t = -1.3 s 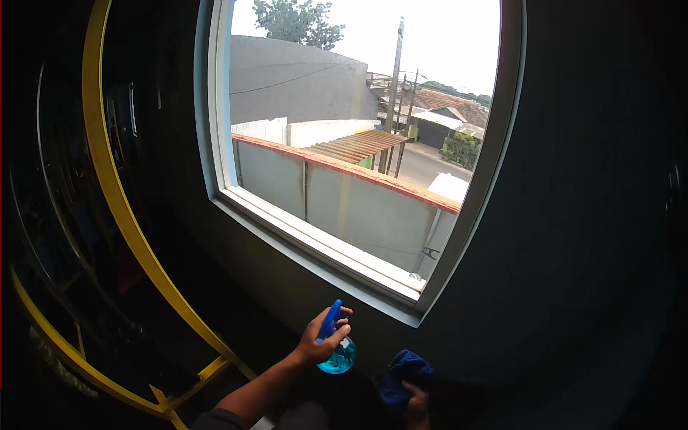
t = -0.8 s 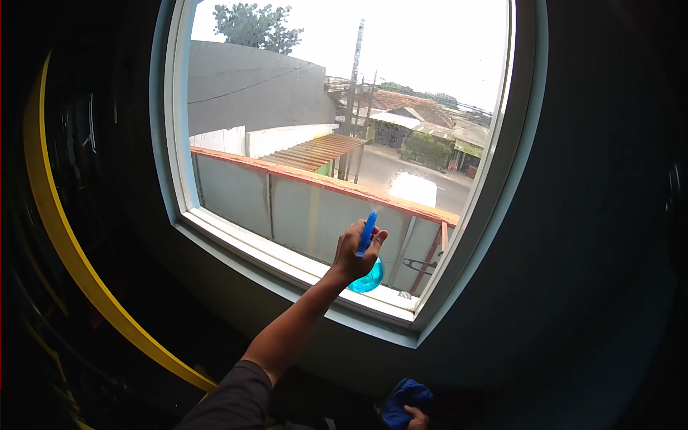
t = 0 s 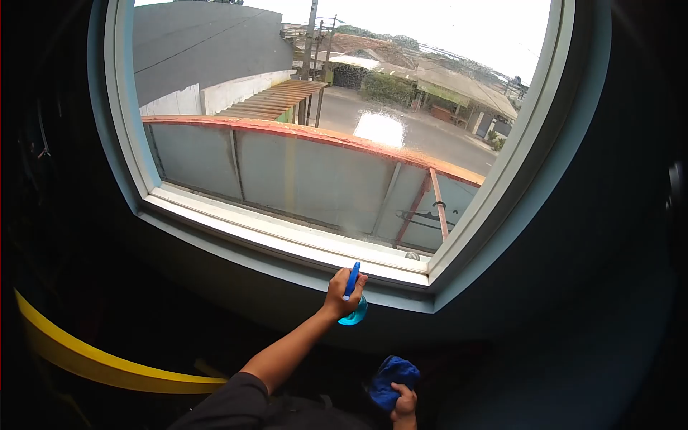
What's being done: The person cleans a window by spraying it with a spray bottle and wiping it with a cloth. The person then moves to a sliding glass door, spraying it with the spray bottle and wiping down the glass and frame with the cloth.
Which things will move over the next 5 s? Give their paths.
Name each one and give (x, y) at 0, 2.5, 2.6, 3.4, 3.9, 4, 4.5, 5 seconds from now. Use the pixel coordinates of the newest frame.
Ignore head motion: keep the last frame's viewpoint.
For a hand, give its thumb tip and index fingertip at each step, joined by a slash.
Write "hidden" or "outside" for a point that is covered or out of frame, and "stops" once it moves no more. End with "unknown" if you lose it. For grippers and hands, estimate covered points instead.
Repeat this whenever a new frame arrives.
blue spray bottle: (353, 301) hidden hidden (245, 203) (198, 175) (199, 176) (164, 176) (136, 181)
blue cleaning cloth: (392, 381) hidden hidden (554, 73) (505, 32) (514, 30) outside outside

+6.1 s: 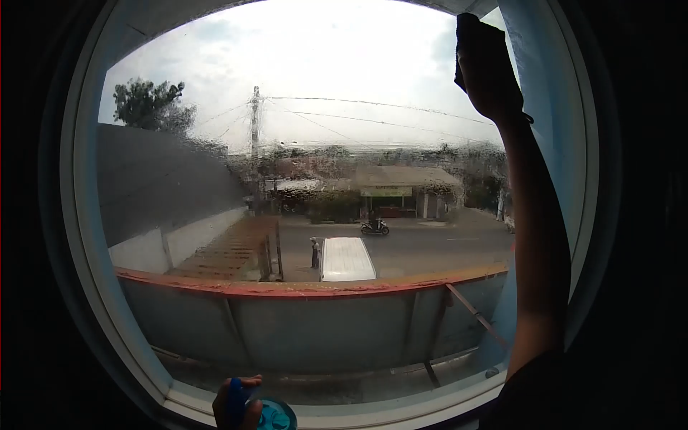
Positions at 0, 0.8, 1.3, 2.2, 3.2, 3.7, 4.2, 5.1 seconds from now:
blue spray bottle: (261, 413) outside outside (274, 422) (276, 429) outside outside (377, 413)
blue cleaning cloth: (482, 59) (443, 117) (87, 156) (456, 143) (337, 206) (94, 263) (135, 265) (565, 271)
left hand: (252, 405)/(246, 383) (336, 423)/(320, 396) outside/(158, 421) (273, 412)/(265, 390) (274, 418)/(271, 401) outside outside/(166, 417) (377, 404)/(378, 388)
right hand: (458, 51)/(459, 39) (431, 118)/(430, 107) (86, 168)/(77, 161) (446, 164)/(452, 137) (305, 237)/(321, 188) (92, 262)/(88, 240) (133, 279)/(123, 249) (554, 290)/(559, 279)

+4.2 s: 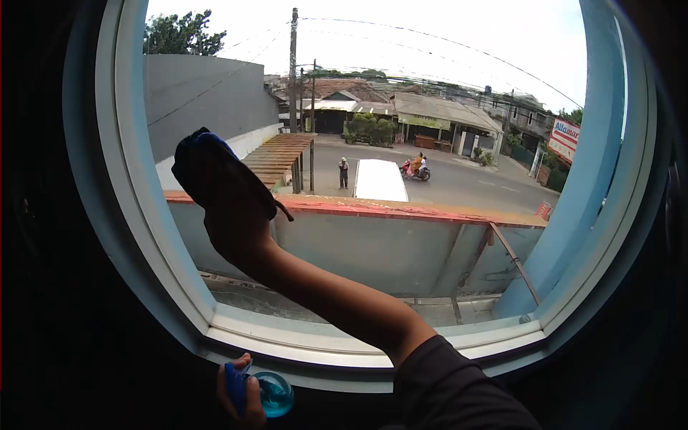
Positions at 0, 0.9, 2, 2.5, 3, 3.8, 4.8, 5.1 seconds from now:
blue spray bottle: (261, 392) (457, 338) (251, 418) (289, 393) (413, 372) (425, 385) (292, 416) (295, 418)
blue cleaning cloth: (219, 174) (601, 247) (165, 252) (325, 290) (558, 292) (476, 324) (222, 309) (258, 324)
left hand: (254, 383)/(241, 360) (458, 329)/(460, 312) (242, 409)/(233, 398) (279, 383)/(268, 368) (410, 362)/(411, 346) (421, 374)/(420, 362) (286, 412)/(277, 403) (290, 413)/(281, 403)
right hand: (212, 193)/(203, 155) (588, 261)/(594, 252) (160, 264)/(151, 242) (312, 314)/(307, 291) (544, 304)/(559, 288) (454, 334)/(470, 317) (227, 324)/(217, 313) (262, 343)/(253, 330)

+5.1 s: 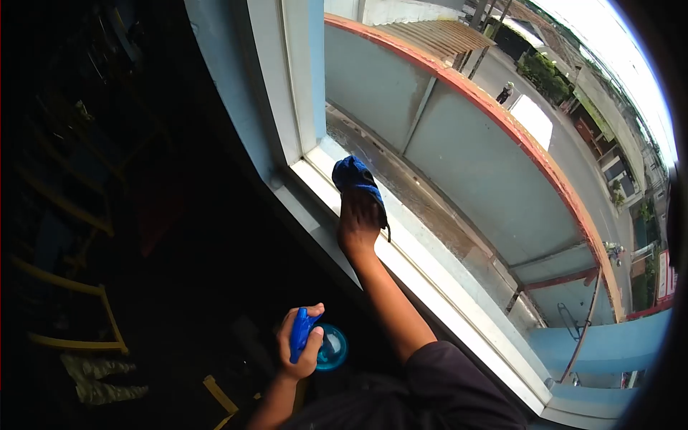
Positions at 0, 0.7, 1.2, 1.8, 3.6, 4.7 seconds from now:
blue spray bottle: (318, 343) (427, 419) outside (386, 410) (318, 245) (314, 314)
blue cleaning cloth: (358, 187) (542, 410) (534, 413) (434, 303) hidden hidden
left hand: (317, 331)/(316, 314) (435, 407)/(452, 388) (465, 429)/(482, 413) (395, 398)/(408, 385) (327, 274)/(316, 248) (314, 299)/(316, 277)
right hand: (347, 213)/(346, 191) (527, 404)/(540, 402) (517, 409)/(538, 407) (423, 314)/(422, 300) unknown

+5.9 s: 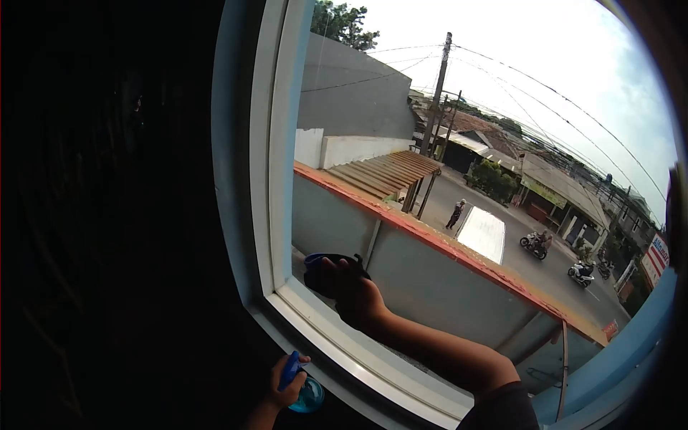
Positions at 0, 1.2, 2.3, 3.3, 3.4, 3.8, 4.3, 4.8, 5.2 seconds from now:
blue spray bottle: (301, 388) (325, 416) (353, 420) (369, 425) (367, 424) outside outside outside outside
blue cleaning cloth: (333, 271) (344, 341) (386, 293) hidden hidden (402, 366) hidden (598, 202) (415, 376)
left hand: (303, 375)/(304, 363) (317, 404)/(311, 392) (345, 410)/(339, 396) (364, 411)/(356, 395) (361, 412)/(354, 396) (367, 428)/(366, 415) (378, 427)/(369, 411) outside outside
right hand: (340, 292)/(315, 273) (350, 349)/(333, 335) (393, 322)/(367, 297) unknown

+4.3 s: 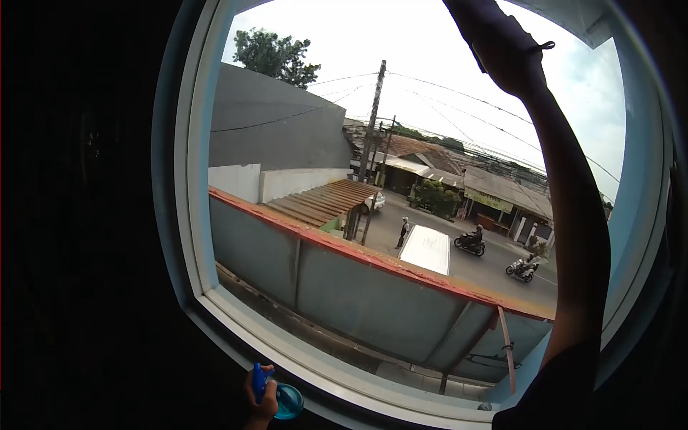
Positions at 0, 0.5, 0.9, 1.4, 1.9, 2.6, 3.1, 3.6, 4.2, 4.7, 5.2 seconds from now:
blue spray bottle: (278, 396) (307, 420) outside (353, 425) outside outside outside outside outside outside outside
blue cleaning cloth: (486, 27) (360, 156) (313, 350) (612, 66) (352, 342) (637, 110) (578, 180) (424, 380) (644, 101) (444, 413) (639, 154)
left hand: (270, 384)/(260, 367) (298, 409)/(290, 396) outside (343, 413)/(338, 401) (354, 425)/(350, 413) outside outside outside outside outside outside/(435, 428)
right hand: (476, 36)/(459, 16) (367, 192)/(350, 156) (321, 348)/(301, 341) (599, 50)/(599, 39) (369, 359)/(349, 342) (634, 104)/(638, 90) (569, 204)/(569, 184) (433, 383)/(413, 377) (645, 121)/(643, 95) (445, 422)/(434, 413) (639, 156)/(638, 142)

